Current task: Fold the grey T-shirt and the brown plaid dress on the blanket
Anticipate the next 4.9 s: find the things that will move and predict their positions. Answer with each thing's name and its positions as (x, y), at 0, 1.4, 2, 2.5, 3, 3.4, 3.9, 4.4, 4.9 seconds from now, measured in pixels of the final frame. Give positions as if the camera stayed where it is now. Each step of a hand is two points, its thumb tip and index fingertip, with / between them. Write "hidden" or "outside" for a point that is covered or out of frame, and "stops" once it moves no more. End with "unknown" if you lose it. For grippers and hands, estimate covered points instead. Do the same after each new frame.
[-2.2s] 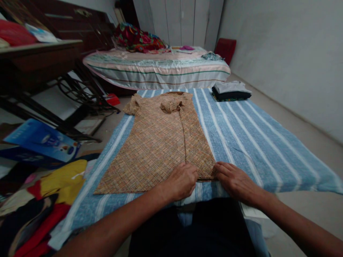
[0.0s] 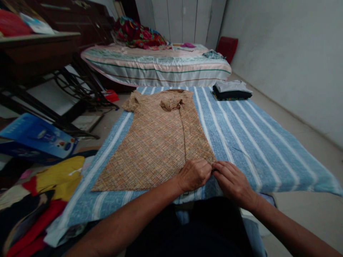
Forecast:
left hand: (211, 172)/(208, 173) (207, 172)/(204, 177) (201, 179)/(201, 179) (190, 181)/(193, 182) (182, 184)/(183, 185) (182, 182)/(186, 182) (181, 181)/(186, 179) (182, 183)/(185, 183) (183, 187)/(186, 189)
right hand: (221, 177)/(213, 175) (220, 173)/(210, 172) (221, 172)/(210, 170) (222, 171)/(210, 169) (222, 172)/(210, 169) (222, 171)/(210, 169) (220, 169)/(211, 168) (221, 171)/(211, 170) (218, 183)/(208, 180)

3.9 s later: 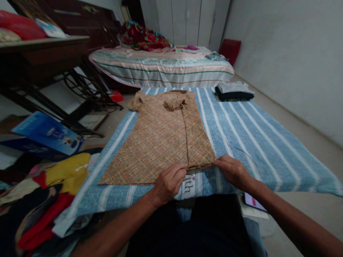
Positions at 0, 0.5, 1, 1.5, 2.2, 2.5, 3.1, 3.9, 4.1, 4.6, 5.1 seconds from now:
brown plaid dress: (163, 132) (163, 132) (163, 132) (163, 131) (161, 129) (161, 125) (161, 123) (161, 125) (160, 124) (160, 121) (161, 121)
left hand: (182, 176)/(188, 175) (183, 178)/(187, 179) (185, 182)/(187, 185) (185, 187)/(190, 189) (185, 167)/(185, 174) (190, 137)/(191, 141) (185, 116)/(187, 118) (182, 118)/(184, 114) (182, 119)/(183, 114) (175, 100)/(175, 102) (169, 101)/(168, 104)
right hand: (221, 166)/(212, 165) (221, 168)/(212, 167) (218, 180)/(209, 176) (212, 184)/(203, 180) (192, 166)/(189, 152) (188, 134)/(188, 125) (180, 131)/(184, 121) (183, 112)/(185, 109) (184, 110)/(183, 107) (181, 108)/(182, 105) (180, 108)/(182, 105)

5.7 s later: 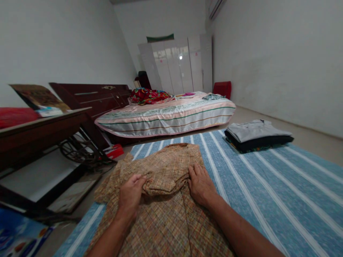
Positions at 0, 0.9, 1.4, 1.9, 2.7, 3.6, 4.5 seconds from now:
left hand: (147, 177)/(147, 178) (200, 147)/(194, 149) (198, 146)/(194, 148) unknown

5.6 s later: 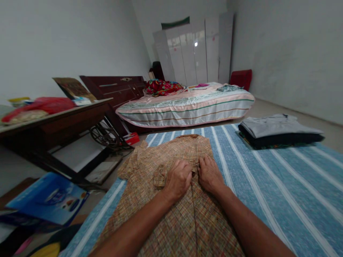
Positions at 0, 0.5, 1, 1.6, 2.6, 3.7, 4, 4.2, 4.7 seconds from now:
brown plaid dress: (167, 201) (168, 201) (168, 202) (169, 205) (168, 207) (164, 213) stops
left hand: (190, 172)/(193, 175) (195, 178)/(197, 181) (197, 189)/(200, 190) (180, 183)/(183, 177) (154, 177)/(157, 174) (135, 170)/(135, 167) unknown

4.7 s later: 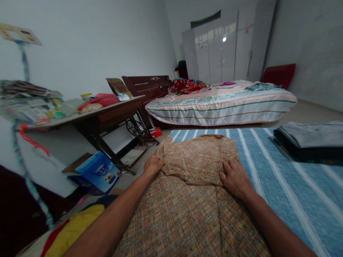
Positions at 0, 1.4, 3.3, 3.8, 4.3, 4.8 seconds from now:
left hand: (164, 163)/(164, 165) (165, 162)/(159, 168) (154, 164)/(153, 162) (157, 179)/(160, 177) (156, 177)/(158, 176) (161, 164)/(161, 165)
right hand: (223, 172)/(224, 162) (223, 172)/(223, 163) (223, 172)/(224, 163) (222, 172)/(223, 162) (214, 177)/(224, 162) (215, 177)/(222, 161)

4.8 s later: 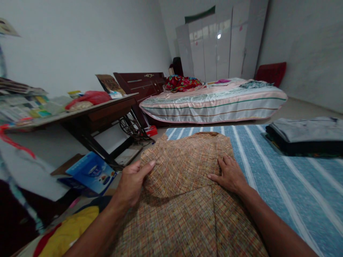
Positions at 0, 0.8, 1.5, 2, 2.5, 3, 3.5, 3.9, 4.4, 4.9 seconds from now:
left hand: (156, 163)/(156, 164) (220, 254)/outside (213, 199)/(209, 181) (217, 188)/(211, 174) (203, 170)/(202, 168) (199, 173)/(195, 177) (202, 169)/(200, 168) (218, 172)/(211, 161) (219, 174)/(213, 160) (224, 198)/(214, 176)
right hand: (210, 174)/(217, 158) (221, 166)/(217, 161) stops

